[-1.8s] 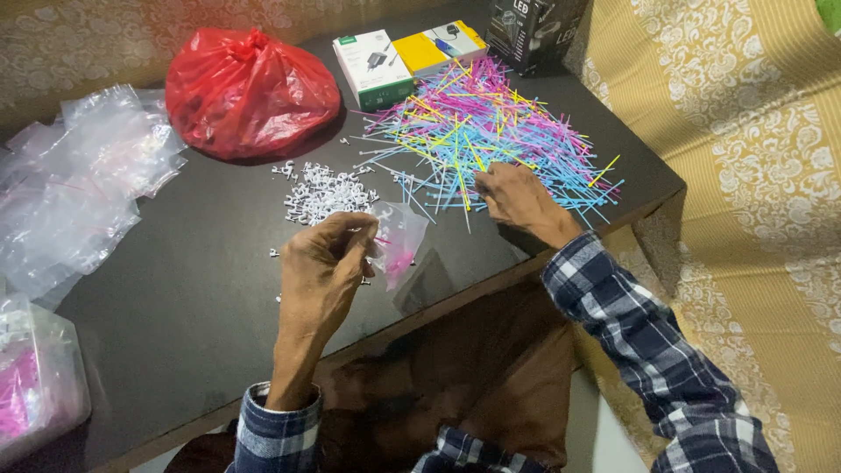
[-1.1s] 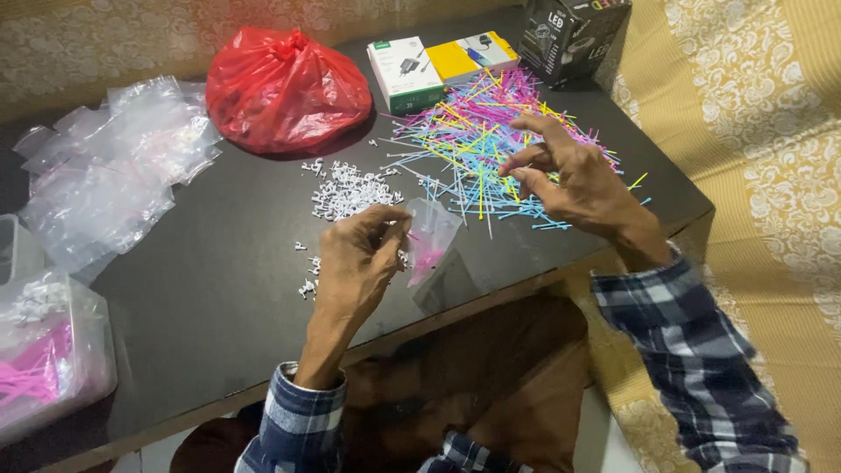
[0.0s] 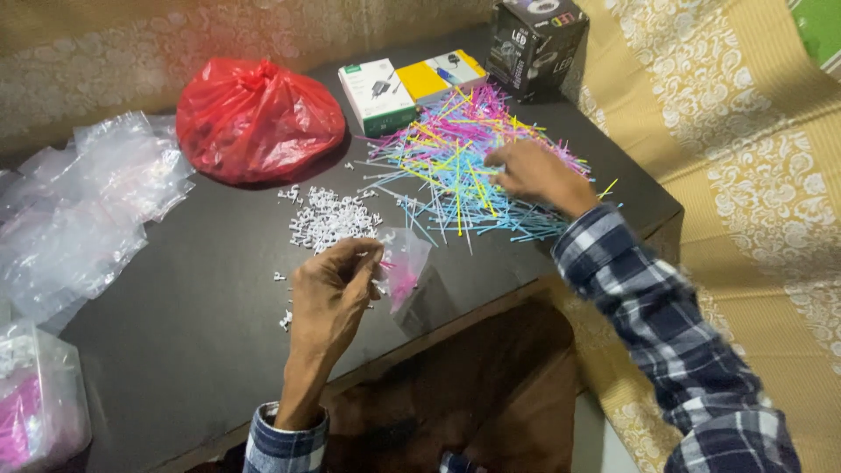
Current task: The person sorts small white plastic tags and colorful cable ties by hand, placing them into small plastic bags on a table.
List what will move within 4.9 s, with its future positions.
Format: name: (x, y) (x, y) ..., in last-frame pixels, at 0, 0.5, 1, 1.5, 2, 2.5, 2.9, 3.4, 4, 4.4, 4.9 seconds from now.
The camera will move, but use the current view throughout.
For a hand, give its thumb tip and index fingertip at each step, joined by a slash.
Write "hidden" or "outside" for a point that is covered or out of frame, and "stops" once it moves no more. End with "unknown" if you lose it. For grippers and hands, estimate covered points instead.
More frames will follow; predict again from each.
small clear bag of pink cable ties: (402, 269) (415, 262) (403, 264) (409, 261) (414, 268) (408, 263) (414, 262) (414, 261) (414, 258) (414, 260) (406, 289)
pink cable tie: hidden hidden hidden hidden hidden (481, 125) (481, 142) (474, 187) (472, 188) (430, 229) hidden
left hand: (380, 254)/(389, 252) (391, 249)/(404, 246) (381, 255)/(391, 248) (386, 249)/(394, 246) (390, 256)/(400, 251) (387, 250)/(397, 245) (389, 249)/(397, 245) (391, 247)/(399, 243) (391, 240)/(401, 237) (391, 243)/(401, 240) (383, 254)/(395, 247)
right hand: (494, 179)/(489, 167) (497, 152)/(485, 149) (476, 137)/(478, 140) (485, 132)/(482, 124) (478, 134)/(473, 134) (493, 140)/(491, 133) (490, 150)/(488, 150) (492, 190)/(488, 185) (518, 172)/(497, 171) (495, 193)/(488, 209) (422, 254)/(403, 252)

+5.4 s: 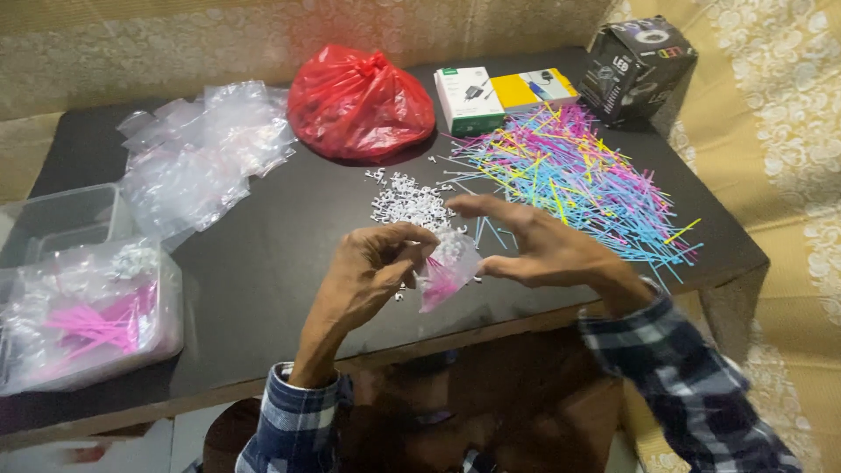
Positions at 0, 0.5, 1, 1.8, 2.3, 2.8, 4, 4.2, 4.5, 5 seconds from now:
small clear bag of pink cable ties: (444, 271) (339, 253) (302, 272) (287, 265) (281, 252) (284, 261) (285, 269) stops
left hand: (422, 253)/(441, 243) (341, 274)/(320, 218) (296, 265)/(290, 262) (266, 256)/(268, 250) (252, 253)/(257, 244) (287, 263)/(273, 259) (292, 268)/(278, 270) stops
right hand: (476, 269)/(448, 204) (359, 242)/(363, 239) (304, 265)/(311, 242) (299, 235)/(300, 230) (292, 252)/(295, 242) (291, 254)/(296, 250) (297, 236)/(294, 234) (294, 241)/(292, 236) stops

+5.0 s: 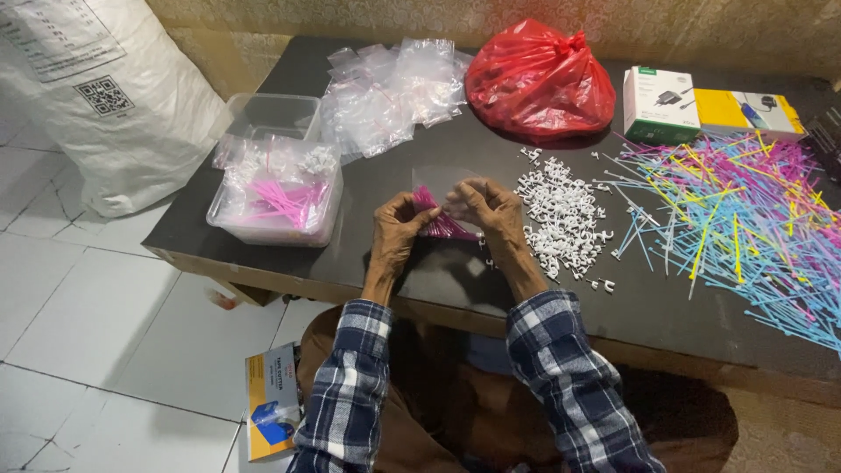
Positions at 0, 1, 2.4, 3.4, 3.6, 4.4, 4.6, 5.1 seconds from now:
small clear bag of pink cable ties: (442, 209) (446, 208) (442, 212) (296, 199) (289, 194) (287, 189) (282, 195) (282, 195)
left hand: (446, 209)/(434, 204) (448, 212)/(437, 206) (437, 201)/(434, 206) (263, 188)/(241, 184) (258, 194)/(248, 198) (250, 197)/(237, 175) (235, 186)/(204, 164) (388, 193)/(389, 171)
right hand: (460, 186)/(455, 185) (460, 185)/(457, 183) (441, 213)/(445, 192) (321, 182)/(338, 167) (314, 185)/(329, 164) (309, 208)/(305, 174) (337, 183)/(345, 151) (405, 168)/(418, 143)

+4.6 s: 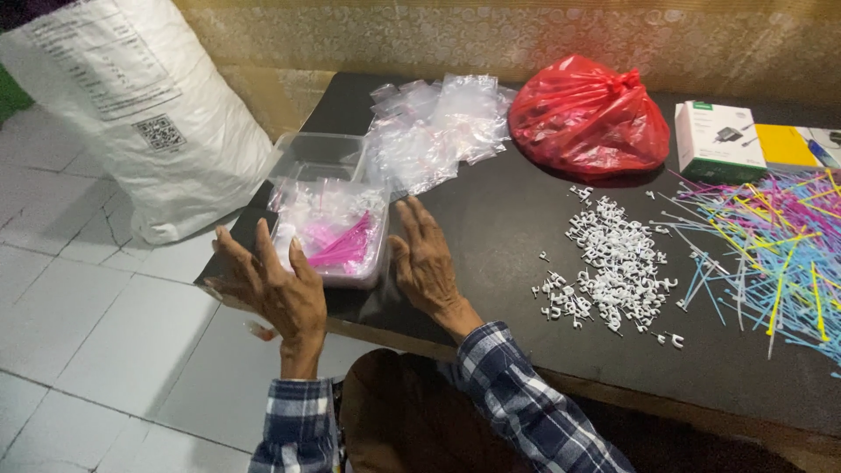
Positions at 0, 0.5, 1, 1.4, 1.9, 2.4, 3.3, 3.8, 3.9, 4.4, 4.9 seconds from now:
small clear zip bag: hidden hidden hidden (439, 172) (435, 191) (457, 203) (535, 198) (563, 189) (564, 189) (551, 189) (563, 178)
left hand: (291, 241)/(262, 220) (436, 239)/(437, 217) (434, 223)/(425, 198) (433, 222)/(424, 194) (434, 224)/(427, 190) (447, 229)/(457, 204) (531, 206)/(497, 185) (560, 208)/(556, 197) (555, 206)/(553, 199) (537, 206)/(540, 199) (542, 219)/(554, 199)
right hand: (391, 236)/(397, 202) (448, 209)/(462, 184) (435, 190)/(437, 169) (453, 188)/(450, 185) (450, 209)/(441, 196) (467, 212)/(456, 203) (571, 202)/(570, 198) (554, 207)/(558, 204) (550, 206)/(548, 200) (554, 199)/(562, 188) (568, 205)/(554, 193)

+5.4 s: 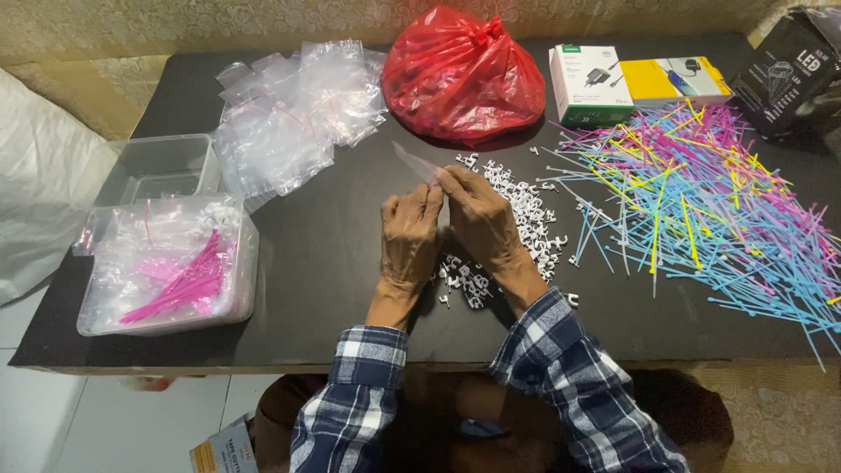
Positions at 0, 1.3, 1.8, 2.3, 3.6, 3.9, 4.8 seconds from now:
small clear zip bag: (420, 167) (424, 196) (428, 187) (401, 214) (414, 230) (416, 224) (402, 231)
left hand: (438, 198)/(446, 185) (409, 210)/(413, 212) (411, 192)/(413, 199) (385, 216)/(389, 221) (403, 225)/(404, 226) (407, 226)/(407, 225) (393, 228)/(393, 225)
right hand: (452, 185)/(434, 175) (439, 200)/(426, 192) (463, 166)/(456, 145) (473, 207)/(460, 195) (483, 215)/(480, 197) (476, 209)/(477, 197) (465, 228)/(451, 221)

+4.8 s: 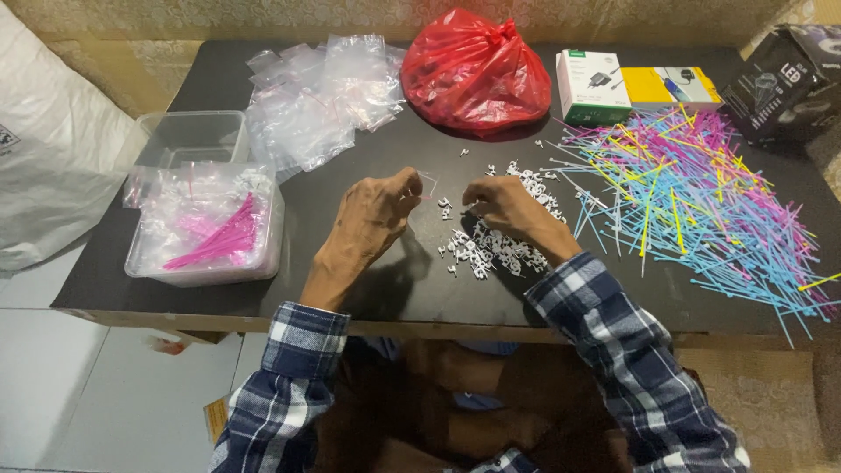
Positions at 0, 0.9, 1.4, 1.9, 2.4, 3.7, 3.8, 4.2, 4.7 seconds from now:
small white plastic clip: hidden hidden hidden hidden hidden hidden hidden (466, 197) (483, 181)
left hand: (414, 201)/(414, 198) (411, 200)/(411, 196) (407, 205)/(406, 199) (422, 206)/(422, 202) (429, 208)/(427, 202) (421, 205)/(422, 201) (420, 204)/(421, 201) (423, 208)/(424, 203) (430, 211)/(432, 207)
right hand: (475, 210)/(462, 204) (472, 173)/(465, 163) (459, 211)/(454, 210) (485, 219)/(477, 211) (492, 200)/(487, 188) (493, 216)/(484, 206) (498, 209)/(493, 202) (474, 216)/(468, 216) (482, 195)/(479, 177)

